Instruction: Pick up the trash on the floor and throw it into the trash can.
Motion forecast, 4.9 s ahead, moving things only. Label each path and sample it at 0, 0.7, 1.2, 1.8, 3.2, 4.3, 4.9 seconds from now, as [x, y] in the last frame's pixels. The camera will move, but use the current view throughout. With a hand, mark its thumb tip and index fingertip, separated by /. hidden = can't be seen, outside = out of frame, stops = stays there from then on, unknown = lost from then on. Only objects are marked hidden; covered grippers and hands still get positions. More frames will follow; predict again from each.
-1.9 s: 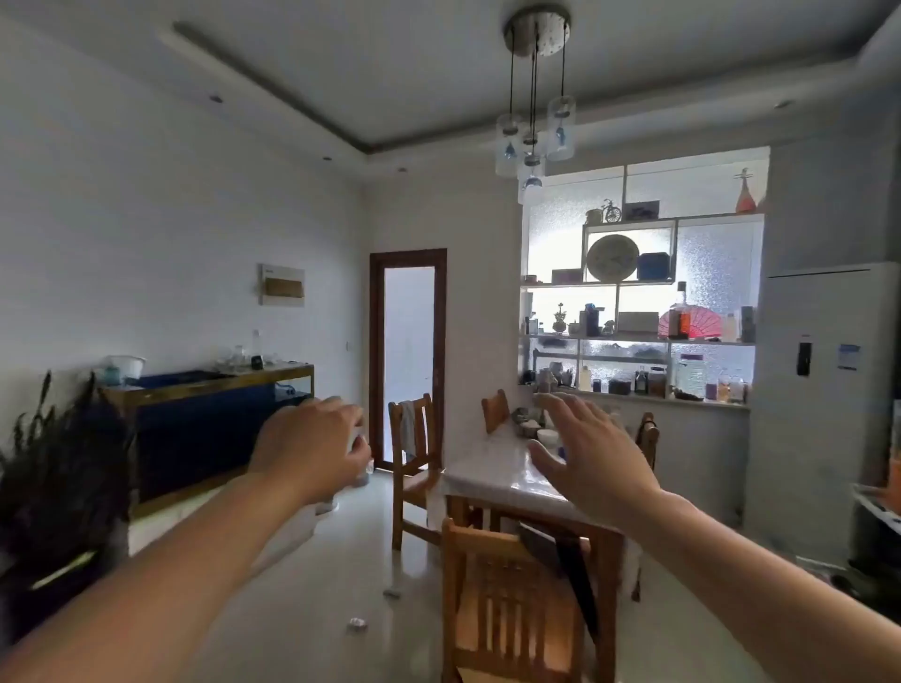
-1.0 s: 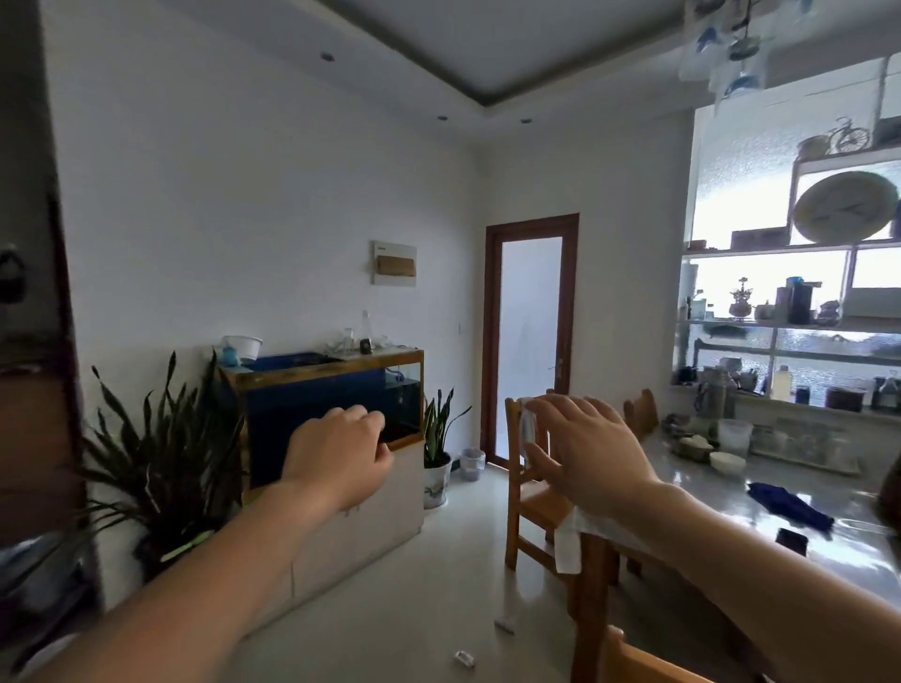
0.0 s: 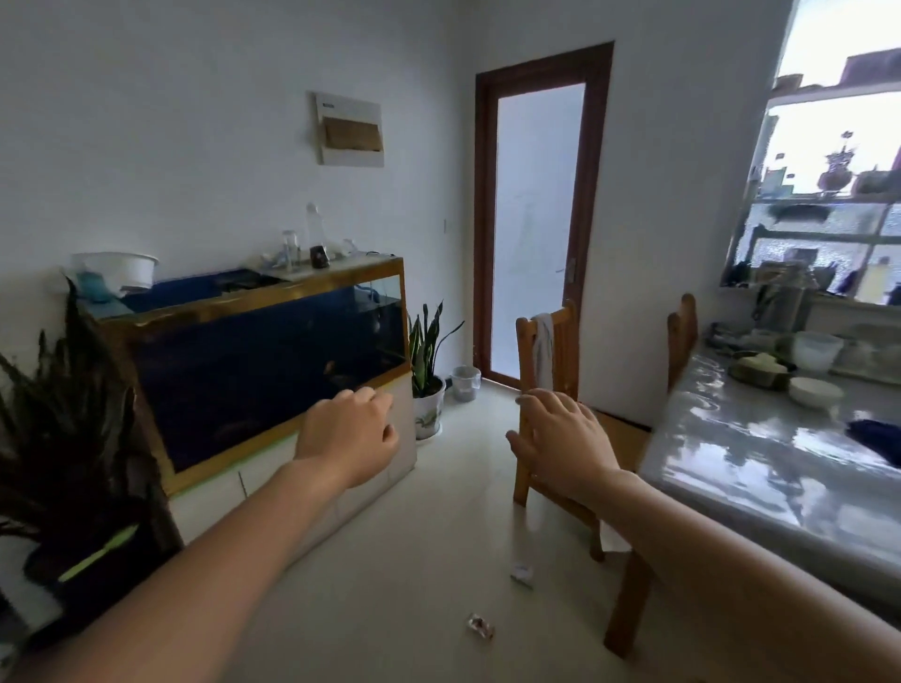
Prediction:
clear and orange snack wrapper: [480, 627] [480, 627] [480, 627] [480, 627] [480, 628] [474, 520] [488, 389]
white paper slip: [522, 576] [522, 576] [522, 576] [522, 576] [521, 575] [518, 526] [528, 404]
left hand: [393, 412]/[389, 402] [440, 419]/[439, 417] [459, 428]/[458, 427] [457, 449]/[456, 449] [480, 612]/[469, 602] [469, 516]/[465, 513] [482, 386]/[476, 386]
right hand: [503, 429]/[514, 394] [508, 431]/[518, 418] [522, 452]/[530, 438] [523, 461]/[531, 458] [523, 583]/[524, 571] [523, 520]/[521, 524] [529, 395]/[527, 394]

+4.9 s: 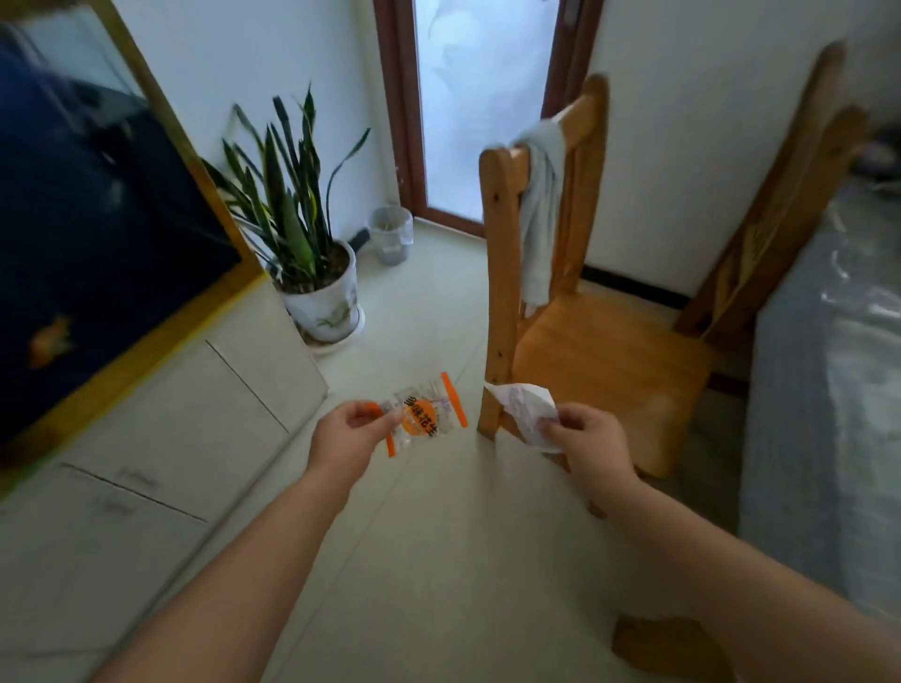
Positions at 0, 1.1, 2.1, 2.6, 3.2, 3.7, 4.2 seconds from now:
clear and orange snack wrapper: [421, 414] [174, 21] outside outside [366, 46] [373, 127] [380, 203]
white paper slip: [527, 413] [294, 27] outside outside [396, 30] [393, 109] [396, 181]
left hand: [403, 409]/[386, 411] [201, 68]/[191, 70] [332, 12]/[324, 13] [336, 17]/[330, 18] [360, 55]/[356, 56] [366, 123]/[362, 123] [372, 196]/[370, 196]
right hand: [537, 419]/[531, 418] [336, 65]/[333, 66] [399, 16]/[399, 22] [397, 20]/[394, 20] [405, 51]/[407, 47] [398, 115]/[397, 117] [401, 182]/[401, 186]

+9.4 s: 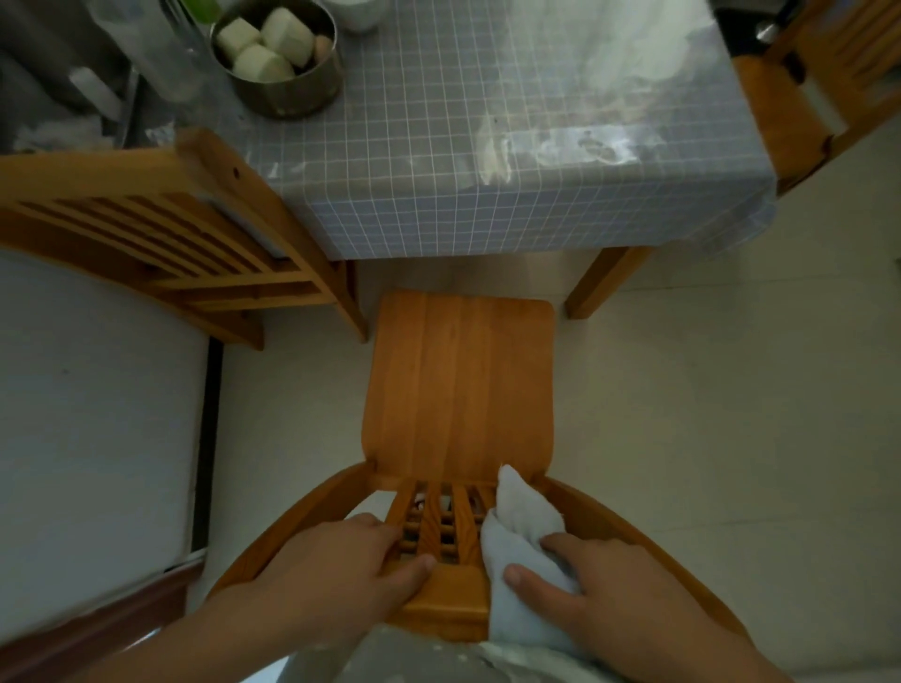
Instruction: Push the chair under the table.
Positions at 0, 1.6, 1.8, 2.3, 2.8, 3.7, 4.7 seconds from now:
wooden chair with light blue towel: [458, 451] [443, 313] [453, 297] [449, 268] [430, 248] [423, 230] [521, 200]
left hand: [442, 553]/[419, 558] [420, 261]/[412, 309] [438, 225]/[423, 274] [437, 164]/[402, 212] [406, 120]/[381, 168] [398, 113]/[385, 171] outside
right hand: [508, 566]/[526, 557] [501, 253]/[523, 294] [517, 215]/[531, 266] [501, 158]/[519, 202] [471, 123]/[488, 147] [459, 75]/[489, 132] outside

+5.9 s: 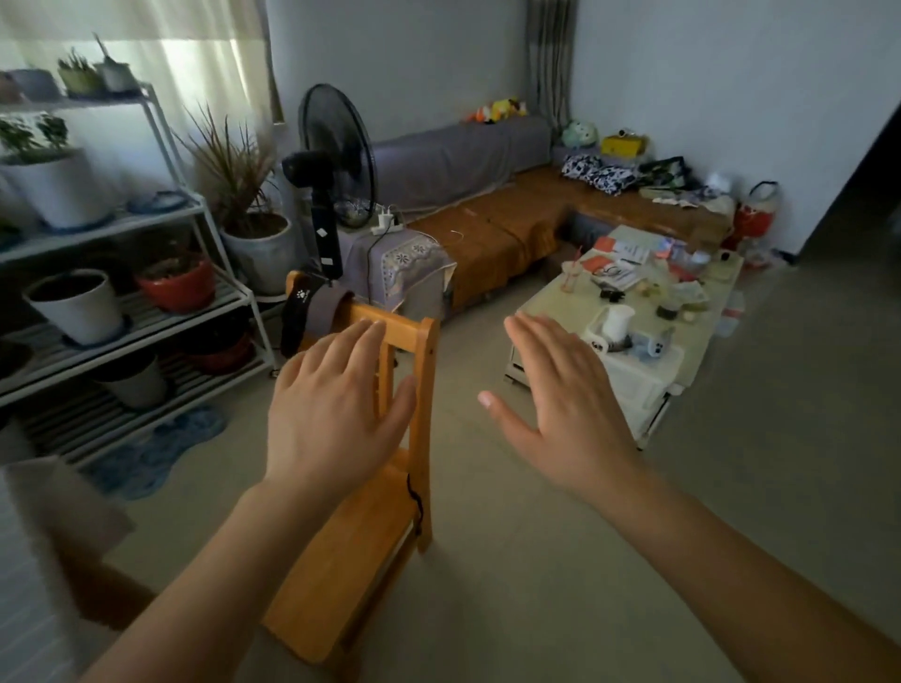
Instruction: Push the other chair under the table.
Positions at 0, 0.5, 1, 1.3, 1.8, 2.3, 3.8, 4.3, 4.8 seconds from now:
wooden chair with dark visor cap: [369, 500] [369, 500] [369, 500] [369, 500] [369, 500] [369, 500] [356, 462] [356, 459] [346, 450]
left hand: [417, 372]/[378, 328] [466, 243]/[427, 229] [388, 230]/[349, 233] [354, 239]/[317, 241] [342, 259]/[318, 275] [355, 292]/[345, 322] [351, 315]/[375, 348] [352, 315]/[367, 353] [337, 300]/[362, 316]
right hand: [484, 391]/[512, 319] [511, 248]/[504, 215] [420, 231]/[400, 204] [369, 228]/[340, 208] [330, 241]/[289, 238] [334, 289]/[299, 300] [354, 284]/[343, 332] [344, 284]/[337, 310] [332, 270]/[326, 300]

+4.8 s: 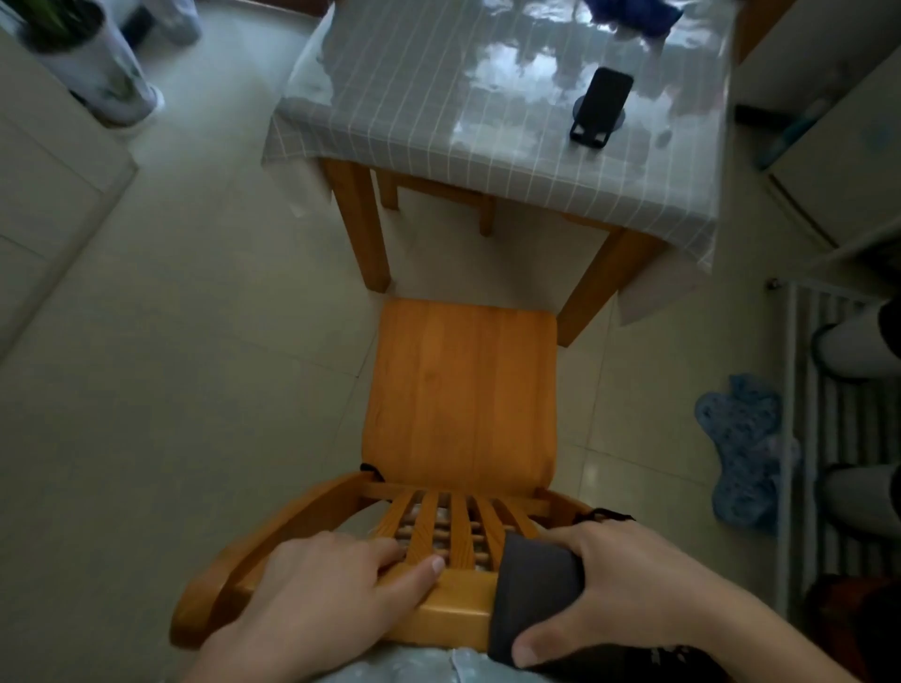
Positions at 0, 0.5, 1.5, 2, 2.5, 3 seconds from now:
wooden chair with dark visor cap: [455, 465] [447, 373] [502, 288] [502, 275] stops
left hand: [451, 554]/[411, 582] [438, 367]/[403, 397] [530, 162]/[498, 213] [540, 142]/[507, 187] [538, 116]/[509, 167] [544, 108]/[510, 164]
right hand: [508, 645]/[514, 578] [489, 418]/[495, 387] [582, 162]/[584, 195] [587, 132]/[588, 170] [589, 113]/[591, 155] [590, 108]/[590, 149]

